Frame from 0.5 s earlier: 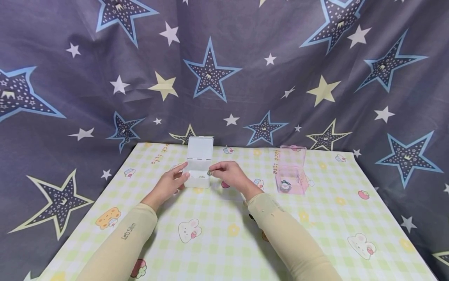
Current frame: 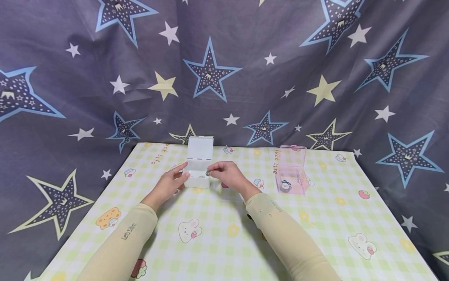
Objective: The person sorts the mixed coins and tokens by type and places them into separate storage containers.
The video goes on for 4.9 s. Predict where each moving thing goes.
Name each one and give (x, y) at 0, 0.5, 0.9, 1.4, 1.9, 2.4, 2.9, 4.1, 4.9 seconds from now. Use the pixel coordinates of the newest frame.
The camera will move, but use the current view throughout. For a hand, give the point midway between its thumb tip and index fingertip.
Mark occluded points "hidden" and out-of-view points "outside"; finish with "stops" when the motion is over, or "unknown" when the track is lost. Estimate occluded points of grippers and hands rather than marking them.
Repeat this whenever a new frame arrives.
right hand: (203, 171) (204, 171) (205, 172) (216, 174) (233, 182) (239, 192) (241, 199) stops

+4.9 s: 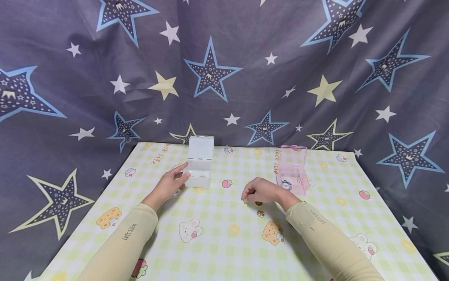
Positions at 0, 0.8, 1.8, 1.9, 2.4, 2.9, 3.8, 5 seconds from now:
gold coin: (245, 201) (243, 201) (241, 194) (240, 192) (238, 184) (236, 180) (228, 176) (218, 171)
right hand: (240, 198) (238, 199) (235, 191) (235, 190) (232, 182) (231, 178) (224, 174) (214, 169)

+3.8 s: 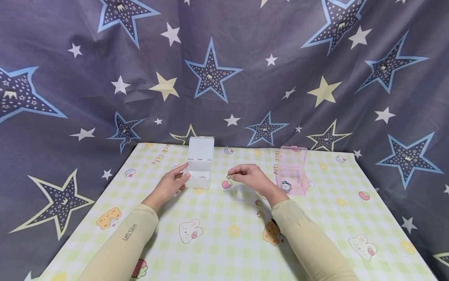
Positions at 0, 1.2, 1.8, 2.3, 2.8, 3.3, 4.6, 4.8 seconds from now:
gold coin: (229, 176) (218, 171) (217, 171) (215, 171) (213, 172) (212, 173) (200, 175) (198, 176)
right hand: (224, 174) (214, 169) (212, 169) (211, 169) (209, 171) (207, 171) (203, 173) (204, 173)

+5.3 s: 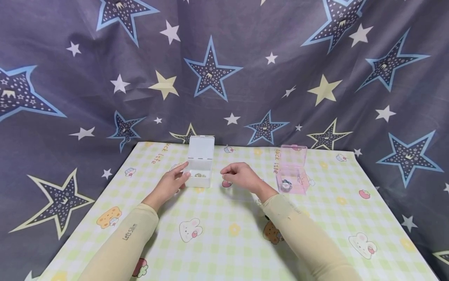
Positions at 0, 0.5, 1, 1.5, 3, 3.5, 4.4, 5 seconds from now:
gold coin: hidden (261, 213) (261, 213) (261, 213) (259, 211) (247, 195) stops
right hand: (216, 174) (232, 183) (241, 190) (247, 200) (251, 208) (242, 196) stops

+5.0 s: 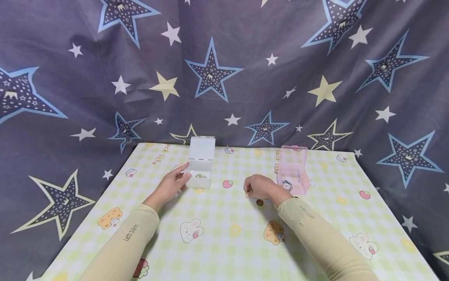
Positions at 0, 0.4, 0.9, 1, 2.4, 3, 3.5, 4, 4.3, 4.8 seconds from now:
gold coin: (248, 195) (247, 193) (247, 194) (246, 194) (238, 187) (225, 179) (214, 175) (209, 175) (209, 175) hidden
right hand: (241, 194) (242, 193) (241, 192) (240, 192) (232, 184) (219, 175) (210, 173) (205, 172) stops

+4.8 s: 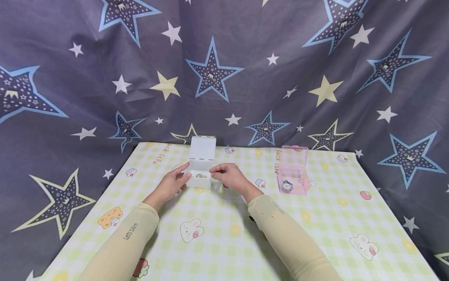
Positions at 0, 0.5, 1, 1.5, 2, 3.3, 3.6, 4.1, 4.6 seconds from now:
gold coin: (260, 202) (260, 202) (260, 202) (260, 202) (260, 202) (245, 193) stops
right hand: (206, 172) (220, 174) (235, 178) (247, 184) (255, 198) (241, 193) stops

